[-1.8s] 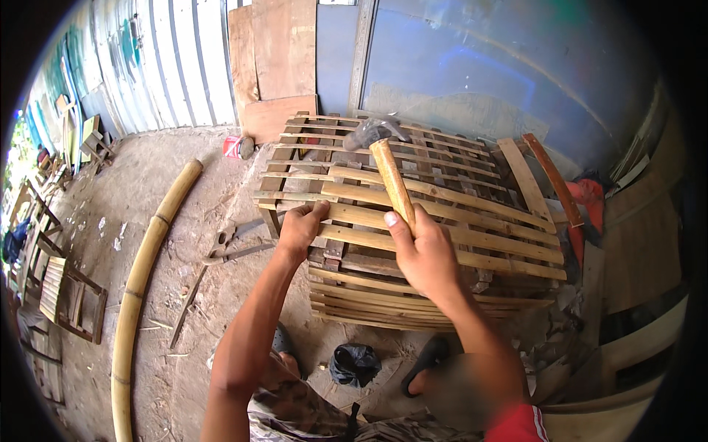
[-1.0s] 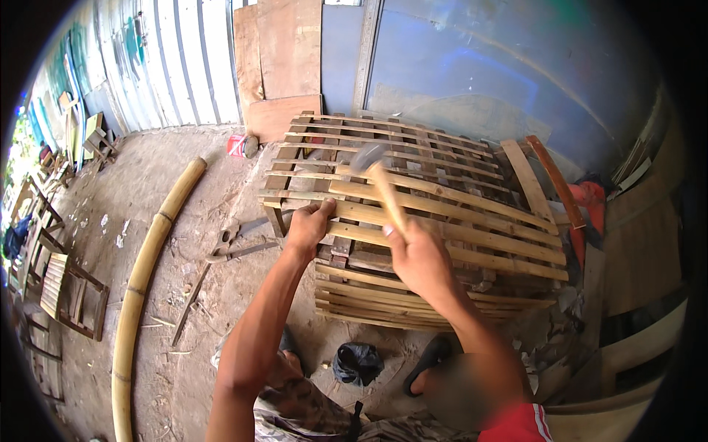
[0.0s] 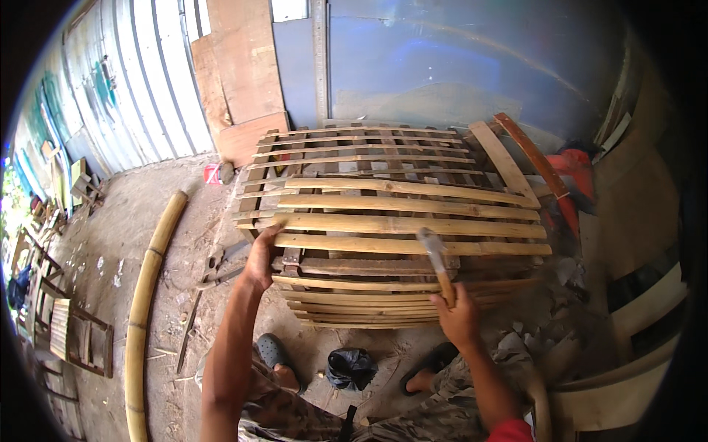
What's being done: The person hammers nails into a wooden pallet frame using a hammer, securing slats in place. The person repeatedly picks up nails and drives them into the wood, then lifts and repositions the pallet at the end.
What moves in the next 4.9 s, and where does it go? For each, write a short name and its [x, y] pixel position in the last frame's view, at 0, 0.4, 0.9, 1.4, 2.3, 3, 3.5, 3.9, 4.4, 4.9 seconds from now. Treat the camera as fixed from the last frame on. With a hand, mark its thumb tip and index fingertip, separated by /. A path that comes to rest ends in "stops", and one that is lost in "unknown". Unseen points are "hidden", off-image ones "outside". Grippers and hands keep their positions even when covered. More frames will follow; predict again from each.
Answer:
claw hammer with wooden handle: [440, 271] [486, 270] [485, 303] [416, 350] [374, 378] [374, 378] [377, 380] [372, 375] stops
left hand: [277, 223]/[293, 224] [271, 227]/[284, 228] [271, 270]/[287, 275] [245, 297]/[260, 293] [350, 378]/[350, 378] [342, 369]/[336, 368] [349, 373]/[345, 372] [346, 374]/[347, 374] [343, 373]/[345, 373] [340, 367]/[342, 367]
right hand: [431, 295]/[446, 292] [459, 291]/[466, 296] [454, 318]/[462, 320] [398, 362]/[403, 356] [382, 389]/[395, 389] [373, 389]/[384, 398] [376, 391]/[387, 399] [372, 385]/[384, 396] stops

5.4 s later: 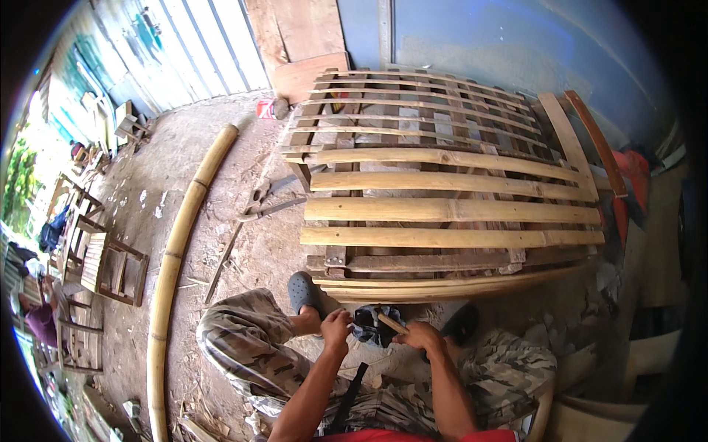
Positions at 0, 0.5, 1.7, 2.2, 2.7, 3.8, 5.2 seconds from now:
claw hammer with wooden handle: [389, 323] [413, 297] [379, 153] [382, 155] [386, 138] [383, 155] [380, 144]
small metal nail: hidden [290, 185] [344, 172] [347, 180] stops
left hand: [344, 311]/[346, 308] [290, 190]/[288, 188] [338, 181]/[338, 175] [341, 188]/[343, 181] [342, 186]/[344, 180] [345, 186]/[349, 178] [333, 175]/[350, 191]
right hand: [391, 341]/[409, 341] [421, 333]/[439, 327] [393, 193]/[420, 181] [394, 192]/[417, 179] [398, 176]/[429, 182] [396, 207]/[422, 211] [393, 179]/[418, 179]

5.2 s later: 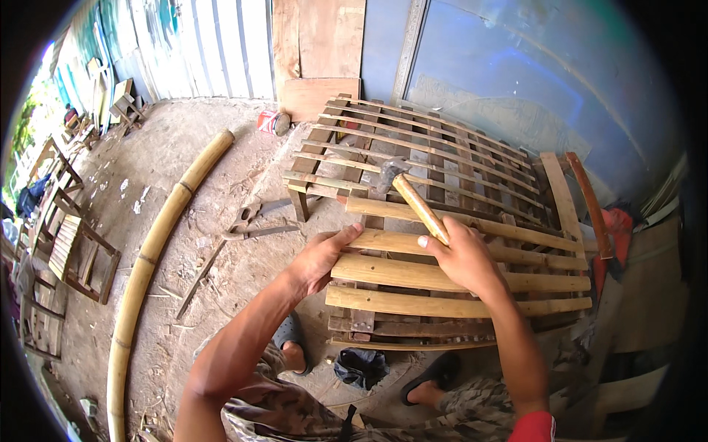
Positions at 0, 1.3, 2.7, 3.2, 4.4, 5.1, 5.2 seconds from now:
claw hammer with wooden handle: [414, 199] [433, 222] [415, 246] [439, 217] [441, 199] [408, 241] [418, 217]
left hand: [360, 223]/[369, 241] [358, 220]/[360, 255] [361, 223]/[358, 255] [355, 214]/[363, 238] [357, 218]/[359, 246] stops
right hand: [423, 240]/[446, 241] [438, 273]/[453, 278] [422, 288]/[441, 296] [441, 269]/[456, 274] [445, 255]/[463, 265] [421, 279]/[442, 287] [430, 269]/[449, 277]

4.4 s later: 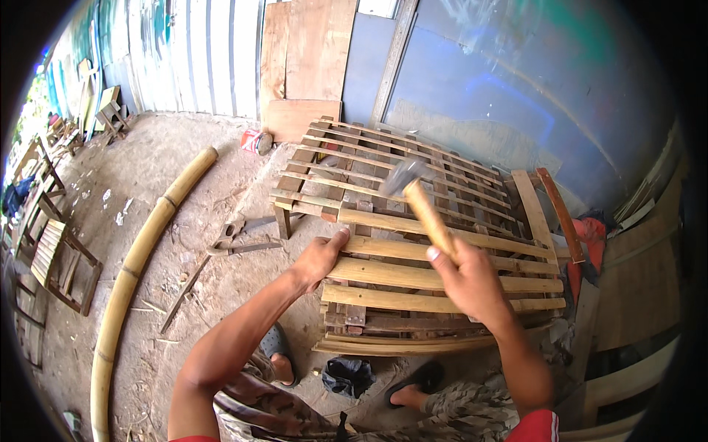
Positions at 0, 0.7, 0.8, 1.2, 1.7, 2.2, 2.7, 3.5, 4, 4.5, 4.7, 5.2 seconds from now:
claw hammer with wooden handle: [425, 210] [396, 247] [406, 225] [414, 212] [436, 199] [404, 237] [397, 239] [417, 206] [396, 247] [404, 221] [391, 244] [407, 206]
left hand: [350, 228]/[349, 255] [346, 228]/[344, 254] [348, 227]/[345, 255] [348, 223]/[348, 253] [344, 225]/[343, 254] [349, 226]/[345, 258] [343, 227]/[341, 249] [339, 220]/[340, 249] [342, 218]/[342, 248] [333, 219]/[335, 246] [337, 218]/[340, 244] [330, 217]/[336, 245]
right hand: [430, 256]/[445, 266] [410, 280]/[427, 286] [418, 269]/[434, 277] [421, 257]/[436, 268] [423, 252]/[438, 265] [418, 267]/[434, 274] [413, 271]/[431, 278] [421, 250]/[434, 262] [413, 270]/[429, 279] [411, 261]/[430, 277] [403, 267]/[419, 278] [408, 247]/[425, 264]

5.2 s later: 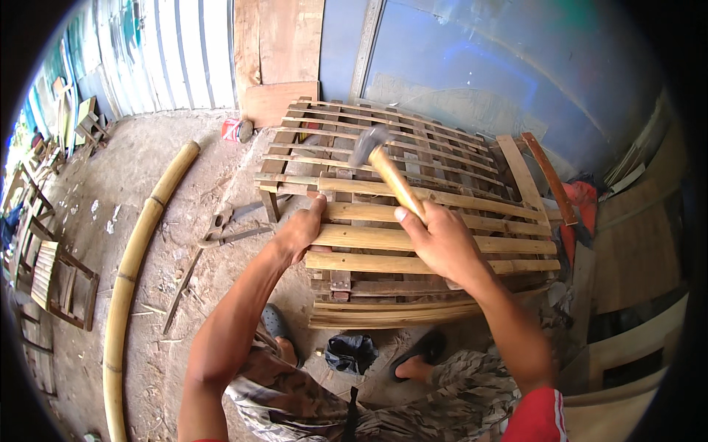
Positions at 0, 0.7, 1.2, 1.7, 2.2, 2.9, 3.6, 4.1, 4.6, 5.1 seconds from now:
claw hammer with wooden handle: [391, 175] [392, 169] [380, 200] [380, 189] [403, 302] [417, 354] [407, 362] [406, 364] [401, 364] [396, 356]
left hand: [317, 195]/[326, 223] [320, 199]/[328, 215] [321, 196]/[330, 215] [317, 192]/[331, 208] [334, 201]/[322, 210] [298, 335]/[299, 344] [343, 353]/[338, 354] [340, 350]/[331, 348] [337, 351]/[331, 351] [338, 343]/[340, 343]
right hand: [396, 214]/[415, 231] [393, 216]/[409, 229] [393, 230]/[413, 241] [389, 231]/[403, 243] [420, 327]/[430, 323] [432, 365]/[443, 359] [424, 373]/[431, 365] [423, 375]/[427, 369] [416, 376]/[422, 368] [417, 368]/[421, 366]

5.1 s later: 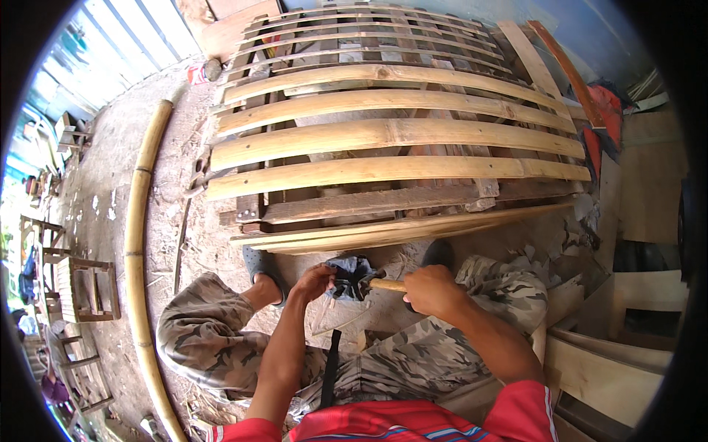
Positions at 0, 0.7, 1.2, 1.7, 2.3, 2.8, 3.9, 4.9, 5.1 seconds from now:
claw hammer with wooden handle: [386, 284] [372, 292] [361, 269] [354, 272] [351, 273] [343, 273] [349, 249] [293, 65] [293, 54]
small metal nail: hidden [292, 289] [215, 135] [266, 76] [265, 75] [265, 88] [267, 85] [279, 80] [281, 79]
left hand: [331, 268]/[333, 268] [280, 287]/[288, 284] [215, 137]/[219, 138] [260, 74]/[263, 79] [261, 72]/[259, 73] [261, 88]/[263, 90] [265, 87]/[266, 86] [274, 85]/[274, 82] [275, 86]/[276, 81]
right hand: [411, 299]/[417, 296] [405, 311]/[414, 293] [394, 296]/[399, 272] [381, 297]/[395, 281] [373, 291]/[391, 281] [373, 294]/[390, 283] [380, 279]/[388, 269] [315, 92]/[341, 104] [317, 87]/[340, 97]

